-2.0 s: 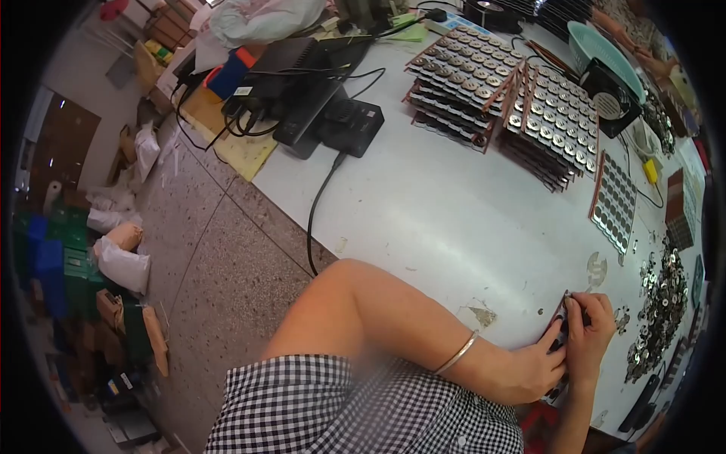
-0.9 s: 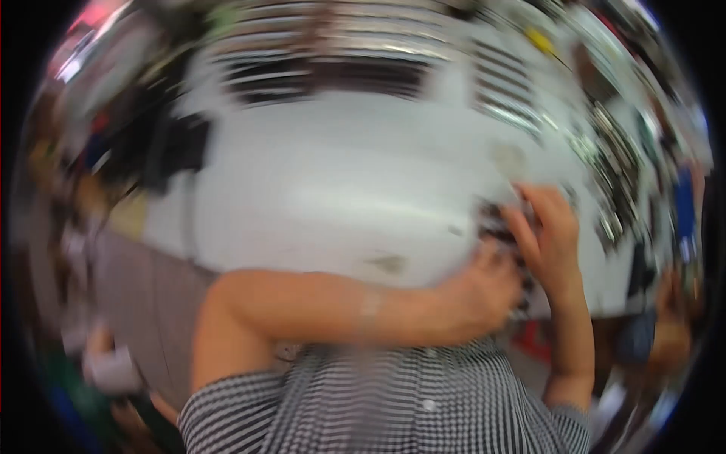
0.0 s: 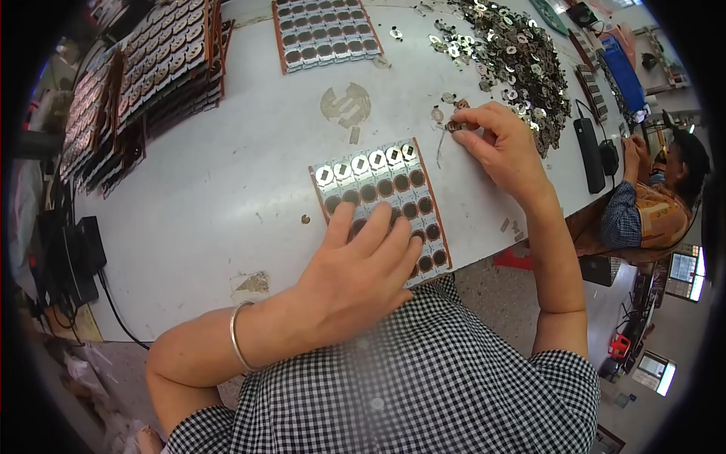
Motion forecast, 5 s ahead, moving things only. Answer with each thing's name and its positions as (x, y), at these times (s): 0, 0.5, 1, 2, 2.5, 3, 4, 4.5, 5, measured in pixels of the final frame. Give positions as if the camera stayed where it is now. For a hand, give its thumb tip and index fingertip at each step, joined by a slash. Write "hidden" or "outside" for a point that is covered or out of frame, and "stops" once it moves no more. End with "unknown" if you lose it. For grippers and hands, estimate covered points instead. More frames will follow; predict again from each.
small round metal contact: (456, 123) (467, 149) (472, 148) (443, 161) (465, 151) (442, 168) (420, 177) (416, 176) (421, 178)
right hand: (462, 131)/(460, 117) (475, 144)/(474, 150) (489, 137)/(481, 132) (446, 162)/(436, 144) (470, 141)/(456, 132) (446, 166)/(441, 149) (424, 181)/(423, 169) (416, 186)/(422, 171) (467, 115)/(464, 99)

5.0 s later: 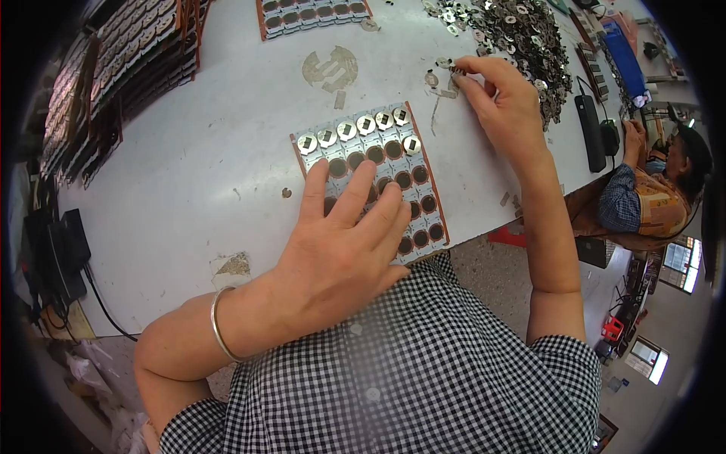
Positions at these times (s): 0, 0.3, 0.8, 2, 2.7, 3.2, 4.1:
small round metal contact: (457, 72) (454, 78) (472, 102) (387, 149) stops
small round metal contact: hidden hidden hidden hidden hidden (422, 124) (375, 156)
right hand: (461, 81)/(457, 64) (466, 75)/(462, 64) (475, 100)/(462, 91) (405, 151)/(398, 133) (422, 135)/(422, 110) (432, 127)/(429, 120) (387, 161)/(384, 144)

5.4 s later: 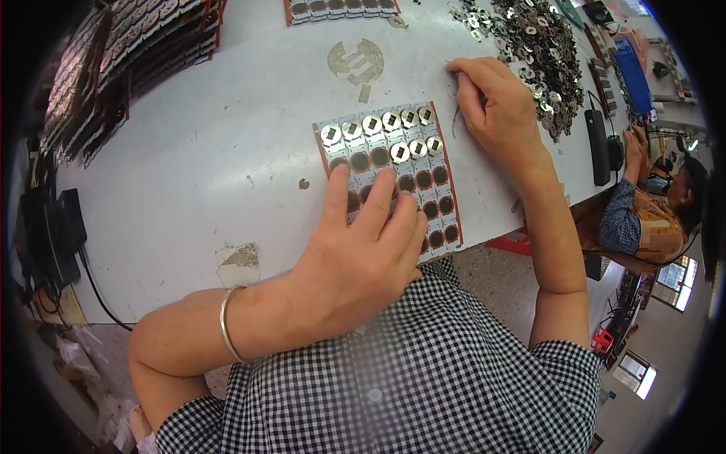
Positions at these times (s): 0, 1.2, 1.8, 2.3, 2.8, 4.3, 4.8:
small round metal contact: hidden (386, 157) (385, 153) (396, 146) stops
right hand: (461, 76)/(451, 60) (401, 151)/(396, 136) (398, 158)/(395, 136) (437, 125)/(431, 103) (465, 70)/(466, 61) (464, 51)/(456, 55) (447, 68)/(450, 57)

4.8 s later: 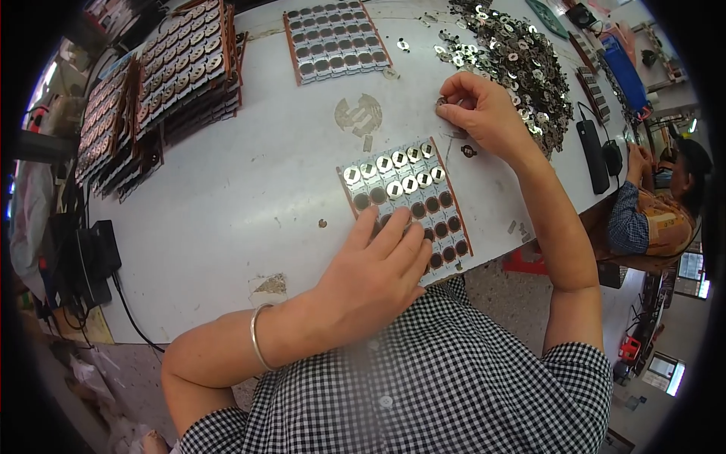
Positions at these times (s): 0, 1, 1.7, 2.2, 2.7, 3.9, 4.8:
small round metal contact: (441, 103) (386, 191) (381, 191) (381, 192) (386, 187) stops
small round metal contact: hidden hidden hidden hidden (394, 74) (432, 88) (448, 141)
left hand: (409, 292)/(426, 248) (404, 286)/(405, 244) stops
right hand: (439, 108)/(441, 97) (396, 189)/(395, 179) (393, 191)/(391, 174) (388, 199)/(391, 185) (409, 73)/(407, 61) (438, 73)/(432, 76) (454, 150)/(448, 114)

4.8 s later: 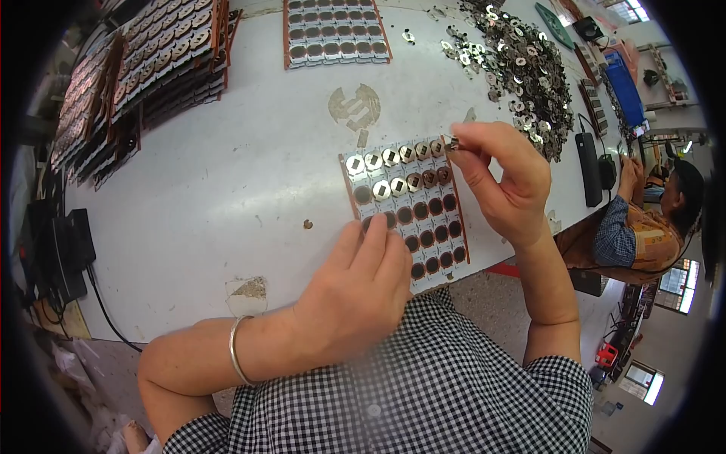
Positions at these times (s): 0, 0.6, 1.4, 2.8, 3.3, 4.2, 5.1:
circuit board panel with round pads and orange edges: (404, 215) (405, 208) (403, 207) (406, 207) (391, 194) stops
small round metal contact: (453, 144) (465, 173) (416, 177) (361, 187) (345, 180) stops
small round metal contact: (469, 155) (469, 155) (469, 155) (469, 155) (464, 157) (465, 143) (435, 191)
left hand: (387, 295)/(398, 251) (391, 289)/(407, 241) (387, 290)/(402, 251) (389, 289)/(399, 260) (388, 277)/(414, 233) stops
right hand: (457, 154)/(455, 115) (468, 173)/(460, 159) (425, 177)/(422, 165) (367, 191)/(369, 173) (476, 157)/(463, 144) (473, 147)/(464, 140) (440, 185)/(438, 171)

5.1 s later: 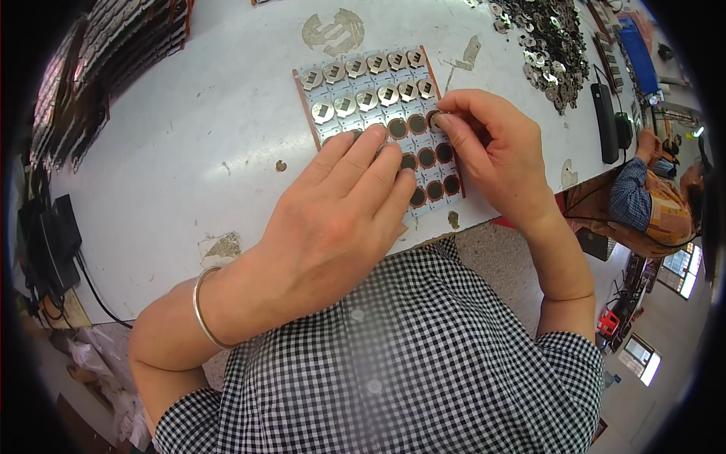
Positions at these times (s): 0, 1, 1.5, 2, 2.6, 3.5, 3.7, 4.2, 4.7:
circuit board panel with round pads and orange edges: (381, 132) (380, 132) (380, 132) (379, 148) (380, 166) (384, 174) (387, 175) (391, 171) (384, 169)
small round metal contact: (434, 119) (445, 161) stops
handful of small metal contacts: hidden hidden outside (463, 20) (428, 41) (402, 33) (412, 17) stops
left hand: (382, 224)/(406, 174) (386, 224)/(410, 175) (383, 225)/(407, 176) (382, 241)/(407, 198) (381, 251)/(411, 212) (379, 253)/(407, 221) (381, 252)/(406, 222) (383, 253)/(404, 221) (376, 260)/(406, 221)
right hand: (442, 118)/(439, 103) (498, 13)/outside outside outside (456, 73)/(449, 50) (414, 52)/(407, 39) (403, 51)/(396, 36) (442, 60)/(439, 39) (502, 101)/(492, 79)

